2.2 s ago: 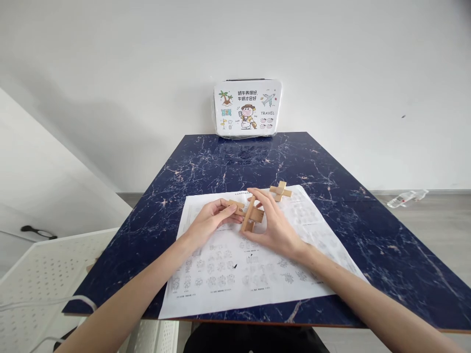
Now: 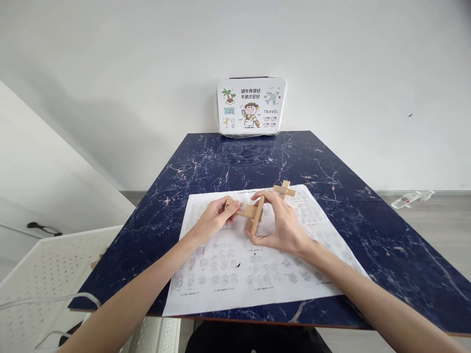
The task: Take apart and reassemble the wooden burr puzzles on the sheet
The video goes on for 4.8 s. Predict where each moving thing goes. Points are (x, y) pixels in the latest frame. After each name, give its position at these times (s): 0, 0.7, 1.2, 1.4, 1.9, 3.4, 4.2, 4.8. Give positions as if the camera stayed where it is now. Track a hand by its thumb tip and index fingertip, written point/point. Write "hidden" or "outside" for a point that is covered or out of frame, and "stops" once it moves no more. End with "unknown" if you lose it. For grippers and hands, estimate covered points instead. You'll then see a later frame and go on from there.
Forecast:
brown slotted wooden puzzle slat: (250, 226) (250, 226) (250, 226) (245, 218) (243, 215) (190, 202) (198, 203) (198, 203)
brown slotted wooden puzzle slat: (258, 216) (267, 209) (257, 214) (257, 213) (256, 216) (193, 195) (202, 195) (202, 195)
brown notched wooden puzzle slat: (244, 209) (213, 186) (230, 222) (232, 223) (232, 221) (186, 210) (194, 211) (194, 211)
pale notched wooden puzzle block: (284, 189) (284, 189) (284, 189) (284, 189) (284, 189) (282, 190) (252, 208) (243, 209)
pale notched wooden puzzle block: (284, 190) (284, 190) (284, 190) (284, 190) (284, 190) (280, 191) (248, 212) (240, 211)
pale notched wooden puzzle block: (286, 191) (286, 191) (286, 191) (286, 191) (286, 191) (280, 191) (256, 213) (249, 210)
left hand: (242, 203)/(232, 217) (210, 180)/(206, 196) (237, 206)/(226, 217) (237, 209)/(227, 216) (249, 228)/(247, 206) (226, 204)/(225, 196) (248, 223)/(245, 200) (251, 230)/(246, 198)
right hand: (252, 230)/(254, 199) (255, 227)/(262, 197) (248, 231)/(250, 196) (249, 230)/(252, 193) (253, 234)/(248, 204) (276, 195)/(277, 180) (255, 219)/(253, 211) (253, 218)/(253, 212)

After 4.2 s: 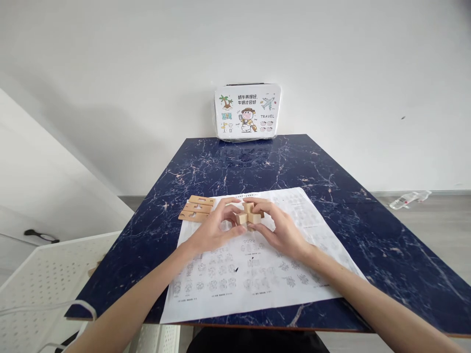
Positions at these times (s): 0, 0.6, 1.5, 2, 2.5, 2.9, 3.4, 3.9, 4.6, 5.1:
pale notched wooden puzzle block: (249, 213) (240, 213) (239, 216) (242, 213) (243, 214) (221, 205) hidden hidden hidden hidden
pale notched wooden puzzle block: (245, 217) (238, 215) (237, 215) (237, 210) (232, 214) (249, 201) (239, 210) (238, 222) (228, 211) (227, 211)
pale notched wooden puzzle block: (252, 218) (246, 214) (248, 214) (250, 211) (249, 217) (254, 205) (244, 213) (246, 213) (239, 211) (233, 215)
left hand: (246, 228)/(243, 204) (249, 234)/(244, 202) (240, 222)/(249, 211) (248, 230)/(243, 205) (250, 231)/(245, 205) (227, 213)/(218, 201) (245, 227)/(237, 195) (245, 230)/(245, 208) (230, 220)/(234, 196) (238, 220)/(238, 203)
right hand: (252, 223)/(251, 215) (250, 222)/(250, 217) (254, 219)/(250, 215) (255, 217)/(252, 214) (249, 224)/(247, 223) (259, 205)/(259, 206) (250, 212)/(252, 216) (250, 214)/(252, 217) (251, 220)/(245, 214) (249, 226)/(235, 217)

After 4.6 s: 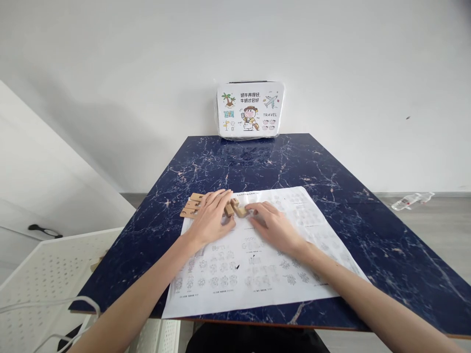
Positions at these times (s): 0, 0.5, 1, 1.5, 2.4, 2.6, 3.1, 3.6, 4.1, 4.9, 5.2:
brown slotted wooden puzzle slat: (193, 205) (193, 205) (193, 205) (193, 205) (193, 205) (193, 205) (207, 209) stops
brown slotted wooden puzzle slat: (197, 197) (197, 197) (197, 197) (197, 197) (197, 197) (197, 197) (210, 201) stops
brown notched wooden puzzle slat: (189, 213) (189, 213) (189, 213) (189, 213) (189, 213) (189, 213) (203, 217) stops
pale notched wooden puzzle block: (240, 209) (235, 213) (230, 213) (233, 213) (229, 214) stops
left hand: (231, 218)/(236, 194) (239, 218)/(239, 201) (238, 217)/(239, 201) (241, 219)/(245, 206) (213, 201)/(216, 205) (197, 190)/(201, 192) (206, 193)/(209, 198) (205, 192)/(209, 199) (205, 191)/(208, 199) (206, 191)/(205, 203) (205, 191)/(205, 202)
right hand: (253, 218)/(246, 212) (250, 223)/(237, 214) (251, 224)/(239, 216) (251, 224)/(238, 220) (252, 227)/(243, 229) stops

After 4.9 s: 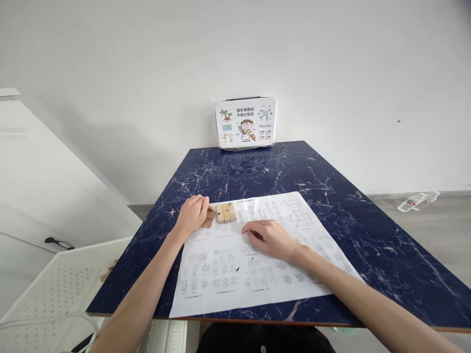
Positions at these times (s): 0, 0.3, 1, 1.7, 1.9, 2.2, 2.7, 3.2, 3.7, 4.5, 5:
brown slotted wooden puzzle slat: (209, 216) (209, 215) (209, 215) (208, 214) (208, 214) (208, 214) (233, 217) (253, 205) (242, 202) (237, 214) (242, 219)
brown slotted wooden puzzle slat: (210, 210) (210, 209) (211, 211) (210, 209) (210, 209) (210, 209) (240, 210) (262, 198) (247, 201) (237, 212) (243, 210)
brown notched wooden puzzle slat: (207, 223) (206, 223) (207, 221) (207, 219) (207, 219) (207, 219) (231, 225) (257, 213) (265, 202) (262, 204) (261, 207)
left hand: (208, 199)/(208, 211) (207, 199)/(208, 210) (207, 198)/(206, 210) (209, 198)/(202, 211) (209, 198)/(202, 212) (208, 198)/(201, 213) (230, 200)/(223, 222) (254, 179)/(251, 205) (240, 181)/(244, 197) (239, 204)/(246, 205) (243, 207)/(248, 206)
right hand: (251, 233)/(243, 236) (250, 233)/(242, 236) (251, 233)/(242, 236) (251, 233)/(243, 236) (251, 233)/(242, 236) (251, 233)/(242, 236) (243, 235)/(241, 230) (264, 204)/(268, 213) (275, 197)/(280, 207) (271, 198)/(276, 209) (270, 199)/(274, 210)

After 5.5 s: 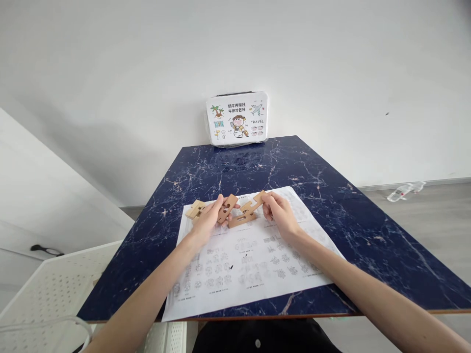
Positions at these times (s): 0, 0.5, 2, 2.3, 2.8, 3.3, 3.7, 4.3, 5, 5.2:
brown slotted wooden puzzle slat: (227, 208) (235, 209) (228, 194) (228, 194) (232, 195) (230, 197) (236, 195) (247, 203) stops
brown notched wooden puzzle slat: (253, 204) (254, 204) (248, 203) (247, 200) (248, 199) (247, 201) (245, 208) (241, 203) stops
left hand: (228, 195)/(238, 204) (236, 214)/(243, 207) (227, 198)/(232, 202) (228, 200)/(231, 197) (236, 207)/(234, 195) (234, 209)/(232, 192) (233, 208)/(235, 189) (243, 217)/(251, 198) (243, 217)/(251, 200) (245, 219)/(252, 202)
right hand: (263, 196)/(267, 207) (262, 196)/(267, 206) (250, 204)/(262, 212) (254, 200)/(260, 206) (254, 198)/(259, 205) (251, 201)/(255, 210) (243, 211)/(249, 221) (242, 211)/(252, 225) stops

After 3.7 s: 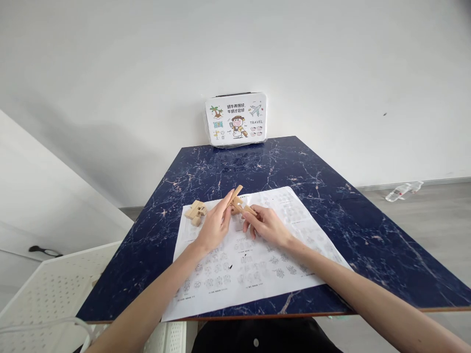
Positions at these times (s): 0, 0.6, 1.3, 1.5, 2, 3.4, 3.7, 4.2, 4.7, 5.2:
brown slotted wooden puzzle slat: (235, 211) (235, 211) (235, 211) (235, 211) (237, 210) (249, 187) (242, 194) stops
brown slotted wooden puzzle slat: (235, 195) (246, 203) (247, 204) (247, 205) (233, 195) (233, 204) (231, 204) stops
brown notched wooden puzzle slat: (244, 208) (240, 203) (242, 202) (241, 204) (228, 196) (230, 201) stops
left hand: (232, 209)/(234, 189) (242, 217)/(250, 198) (243, 217)/(250, 201) (244, 220)/(251, 202) (230, 201)/(235, 194) (244, 220)/(234, 204) (242, 219)/(229, 204) stops
right hand: (242, 211)/(248, 222) (242, 211)/(251, 225) (241, 210)/(248, 224) (241, 210)/(249, 225) (246, 205)/(243, 217) (257, 193)/(254, 198) (254, 202)/(250, 200) (253, 202)/(248, 201) (252, 202)/(249, 203) (251, 203)/(251, 206)

